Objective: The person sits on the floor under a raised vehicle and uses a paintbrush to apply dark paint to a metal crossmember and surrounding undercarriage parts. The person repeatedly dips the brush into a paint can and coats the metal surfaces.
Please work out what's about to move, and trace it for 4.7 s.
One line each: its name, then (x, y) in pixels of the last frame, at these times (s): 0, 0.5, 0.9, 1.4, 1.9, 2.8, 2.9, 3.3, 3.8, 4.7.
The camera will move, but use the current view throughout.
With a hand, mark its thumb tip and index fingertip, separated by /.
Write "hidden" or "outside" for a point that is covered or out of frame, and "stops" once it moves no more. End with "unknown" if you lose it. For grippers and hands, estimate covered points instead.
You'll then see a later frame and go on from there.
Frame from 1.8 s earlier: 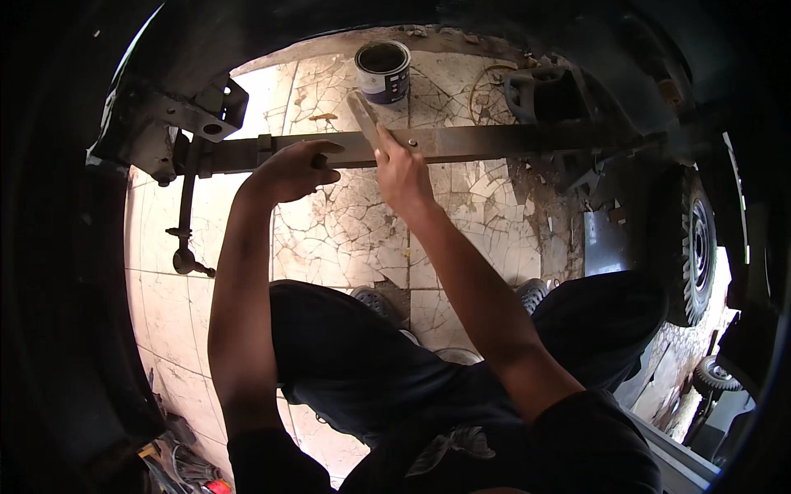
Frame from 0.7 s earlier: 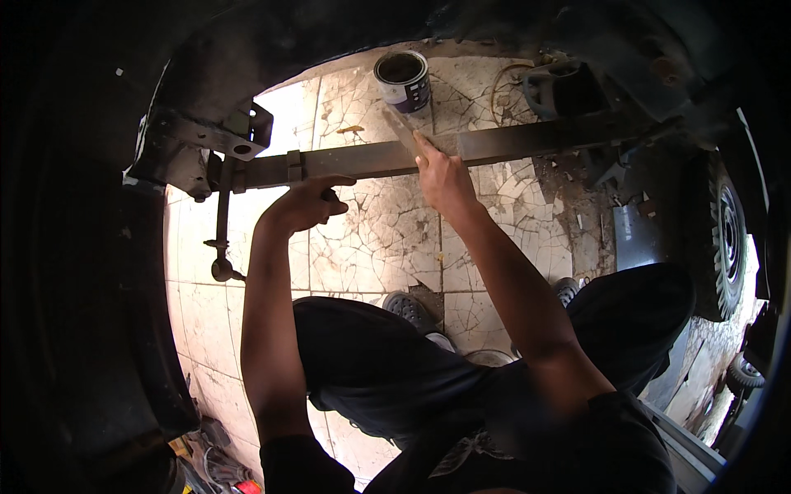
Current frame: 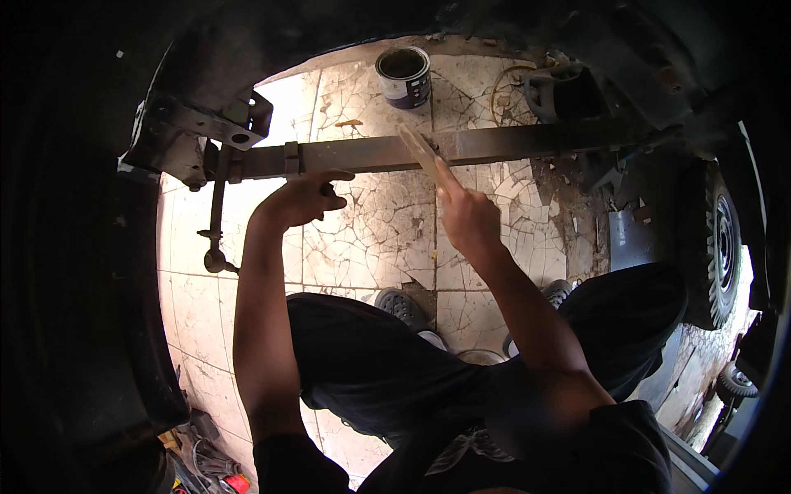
wooden-handled brush: (426, 161) (422, 156) (419, 129) (421, 133) (425, 145) (426, 176) (425, 166) (425, 168) (414, 169) (385, 142)
left hand: (346, 205)/(349, 178) (352, 196)/(355, 169) (356, 199)/(358, 173) (368, 190)/(371, 166) (374, 188)/(375, 164) (373, 188)/(371, 165) (379, 187)/(377, 163) (371, 189)/(370, 165) (364, 192)/(364, 170) (351, 201)/(352, 176)
right hand: (444, 195)/(444, 161) (435, 188)/(437, 155) (428, 153)/(431, 122) (434, 159)/(438, 128) (435, 180)/(441, 146) (437, 211)/(443, 176) (434, 198)/(440, 165) (430, 201)/(440, 166) (422, 197)/(429, 165) (390, 163)/(397, 135)

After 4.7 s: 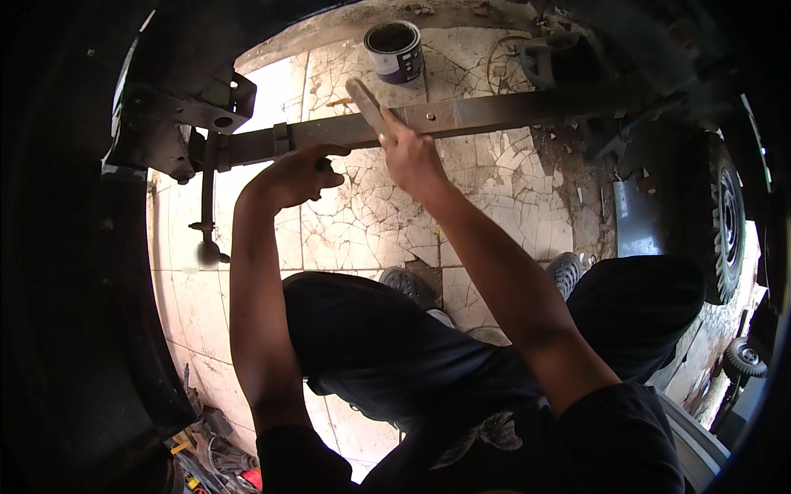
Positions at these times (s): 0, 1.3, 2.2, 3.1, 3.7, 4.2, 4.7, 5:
wooden-handled brush: (376, 116) (429, 136) (448, 120) (485, 109) (504, 132) (514, 130) (525, 130) (530, 93)
left hand: (343, 180)/(343, 154) (340, 180)/(341, 156) (344, 178)/(344, 152) (362, 180)/(363, 152) (381, 174)/(388, 146) (404, 168)/(418, 136) (407, 179)/(422, 150) (411, 183)/(425, 156)
right hand: (382, 138)/(388, 109) (445, 167)/(444, 134) (462, 153)/(464, 123) (495, 137)/(498, 107) (507, 155)/(511, 125) (523, 161)/(529, 131) (534, 156)/(537, 129) (535, 115)/(538, 89)

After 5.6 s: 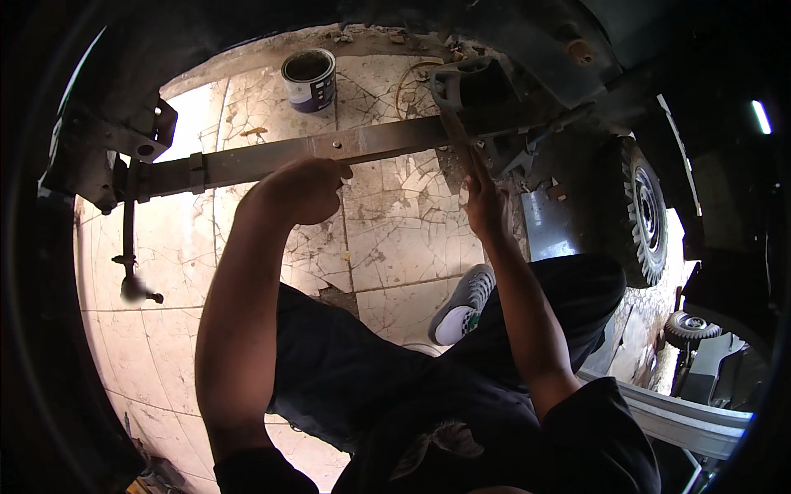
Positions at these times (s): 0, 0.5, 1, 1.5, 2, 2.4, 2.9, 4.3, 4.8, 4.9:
wooden-handled brush: (460, 143) (468, 146) (467, 152) (456, 135) (457, 131) (456, 114) (458, 113) (460, 127) (459, 115) (460, 112)
right hand: (466, 177)/(472, 148) (474, 174)/(481, 147) (468, 176)/(477, 148) (461, 163)/(468, 134) (465, 161)/(468, 132) (467, 141)/(471, 111) (468, 139)/(470, 110) (467, 151)/(470, 126) (470, 143)/(471, 116) (470, 132)/(471, 108)

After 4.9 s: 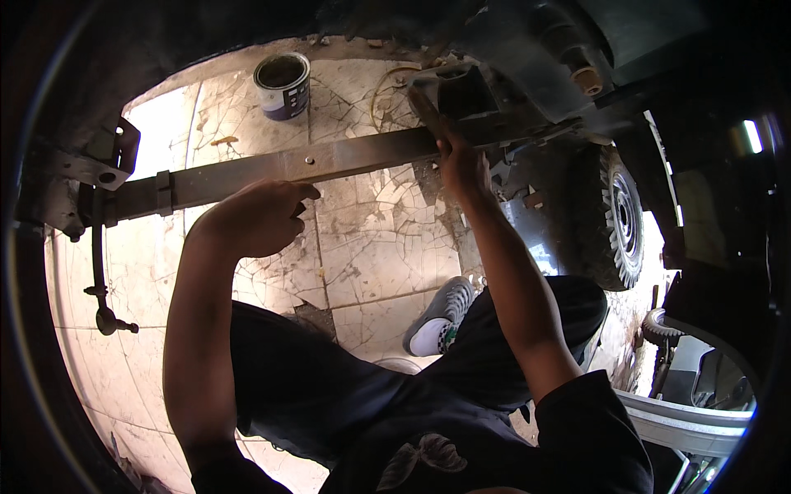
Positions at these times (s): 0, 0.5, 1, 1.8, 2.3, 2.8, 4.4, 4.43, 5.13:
wooden-handled brush: (434, 122) (431, 123) (431, 122) (437, 160) (434, 162) (436, 161) (464, 161) stops
left hand: (297, 226)/(310, 196) (291, 224)/(303, 197) (291, 223)/(304, 193) (299, 215)/(316, 183) (291, 218)/(306, 187) (301, 213)/(317, 186) (272, 232)/(293, 197) (272, 232)/(292, 197) (285, 230)/(300, 198)
right hand: (444, 143)/(445, 118) (440, 148)/(443, 121) (436, 145)/(443, 115) (440, 188)/(449, 157) (443, 191)/(450, 160) (441, 193)/(450, 161) (462, 190)/(473, 170) (467, 191)/(476, 172) (471, 182)/(481, 157)

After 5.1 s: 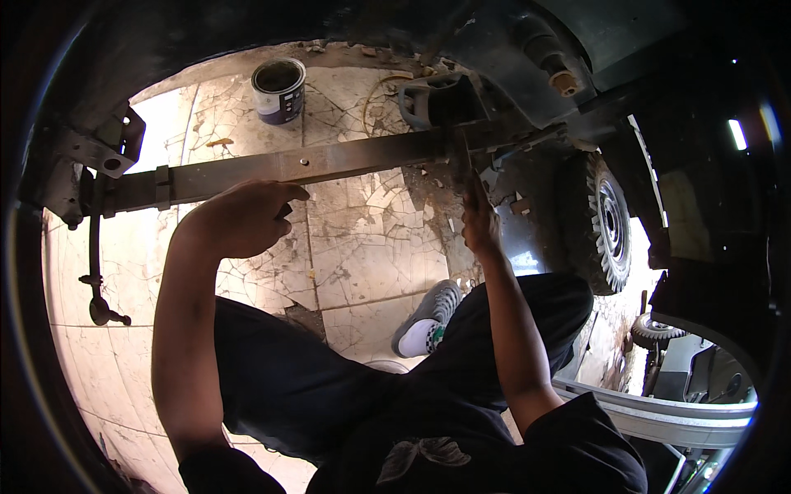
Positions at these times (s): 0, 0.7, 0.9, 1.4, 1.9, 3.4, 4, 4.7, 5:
wooden-handled brush: (462, 164) (457, 137) (462, 140) (453, 130) (459, 145) (459, 135) (464, 142) (459, 188) (449, 179)
left hand: (285, 225)/(300, 195) (298, 217)/(308, 190) (303, 204)/(320, 181) (312, 228)/(321, 201) (307, 223)/(321, 200) (301, 241)/(321, 217) (311, 244)/(332, 220) (315, 237)/(338, 216) (304, 246)/(321, 223)
right hand: (464, 187)/(474, 163) (450, 160)/(462, 141) (458, 167)/(469, 144) (447, 155)/(461, 133) (451, 171)/(469, 150) (453, 162)/(468, 135) (454, 172)/(472, 143) (439, 207)/(466, 190) (432, 185)/(455, 187)

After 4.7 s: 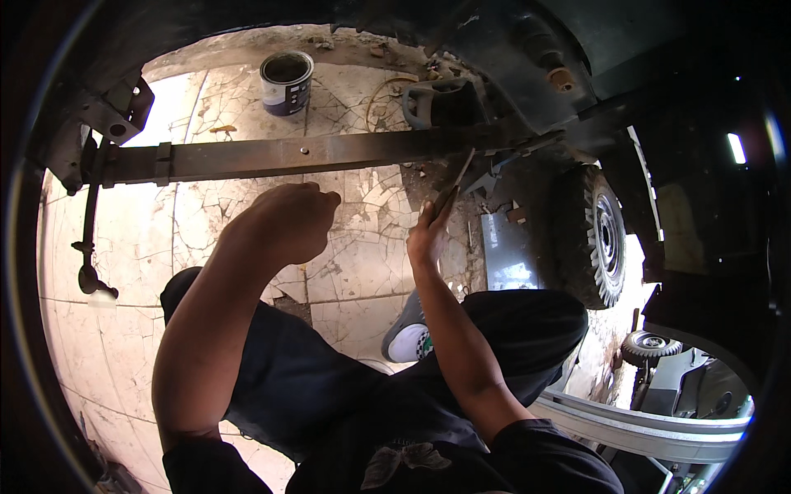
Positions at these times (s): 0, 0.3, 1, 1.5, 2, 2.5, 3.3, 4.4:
wooden-handled brush: (452, 188) (443, 178) (442, 180) (440, 171) (420, 148) (483, 147) (461, 160) (458, 151)
left hand: (305, 222)/(329, 205) (293, 230)/(313, 210) (271, 226)/(284, 200) (284, 225)/(299, 199) (277, 230)/(292, 201) (267, 231)/(283, 201) (298, 220)/(310, 196) (286, 229)/(300, 203)
right hand: (431, 205)/(459, 190) (425, 182)/(449, 187) (420, 178)/(444, 185) (408, 171)/(443, 175) (399, 165)/(432, 159) (474, 167)/(482, 144) (457, 183)/(471, 156) (455, 178)/(468, 149)

